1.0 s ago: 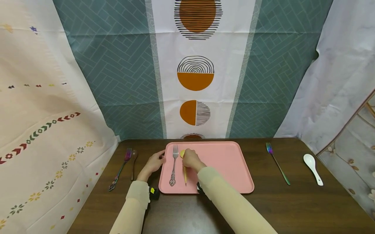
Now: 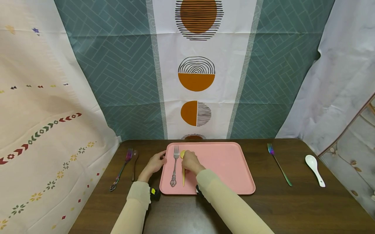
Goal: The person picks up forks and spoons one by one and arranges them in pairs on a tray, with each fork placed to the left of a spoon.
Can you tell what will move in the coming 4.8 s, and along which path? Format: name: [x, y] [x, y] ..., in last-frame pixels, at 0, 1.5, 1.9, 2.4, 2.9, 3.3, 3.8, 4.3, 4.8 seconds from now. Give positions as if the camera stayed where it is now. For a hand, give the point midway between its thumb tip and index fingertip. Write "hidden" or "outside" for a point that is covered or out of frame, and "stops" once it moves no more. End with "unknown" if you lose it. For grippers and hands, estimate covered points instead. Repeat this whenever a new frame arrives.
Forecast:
right hand: [183, 164] [193, 156] [203, 152] [212, 147] [219, 145] [224, 143] [228, 143] [234, 144] [242, 147]

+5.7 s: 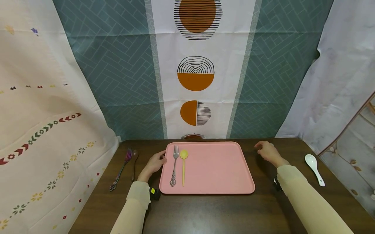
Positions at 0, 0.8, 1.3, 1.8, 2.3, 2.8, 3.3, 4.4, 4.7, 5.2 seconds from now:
iridescent fork with plain handle: [277, 161] [277, 161] [280, 166] [279, 165] [279, 164] [280, 164] [279, 164] [277, 164] [272, 163] [266, 162]
right hand: [257, 150] [269, 150] [274, 153] [274, 155] [273, 156] [272, 154] [273, 154] [270, 152] [267, 150] [261, 149]

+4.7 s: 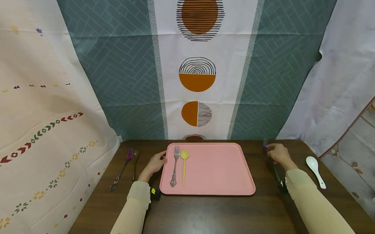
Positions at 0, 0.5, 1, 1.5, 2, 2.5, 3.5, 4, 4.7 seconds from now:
iridescent fork with plain handle: [274, 163] [268, 162] [263, 161] [259, 160] [253, 161] [245, 159] [230, 158] [225, 159] [215, 161]
right hand: [268, 151] [262, 151] [257, 149] [252, 149] [246, 148] [239, 148] [225, 149] [219, 150] [209, 151]

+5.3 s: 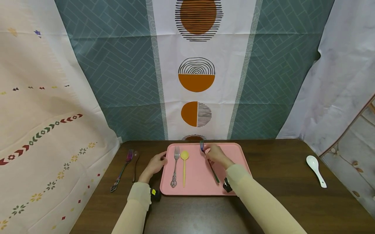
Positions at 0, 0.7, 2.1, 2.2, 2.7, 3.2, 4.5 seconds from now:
iridescent fork with plain handle: [209, 162] [206, 166] [200, 167] stops
right hand: [203, 154] [200, 157] [197, 160] [197, 159] [196, 159] [202, 154] [234, 149]

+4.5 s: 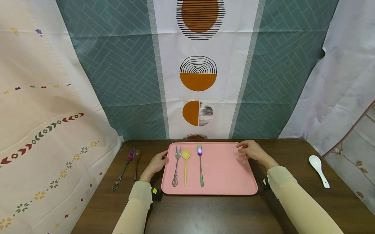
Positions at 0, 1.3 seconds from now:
right hand: [236, 149] [275, 154]

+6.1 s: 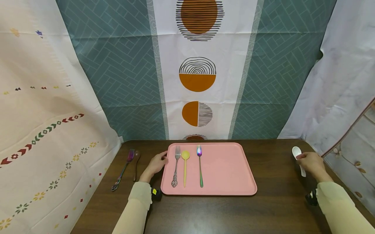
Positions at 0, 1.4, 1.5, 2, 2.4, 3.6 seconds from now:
white ceramic soup spoon: hidden [271, 153] [270, 153] [264, 152] [256, 152] [233, 156]

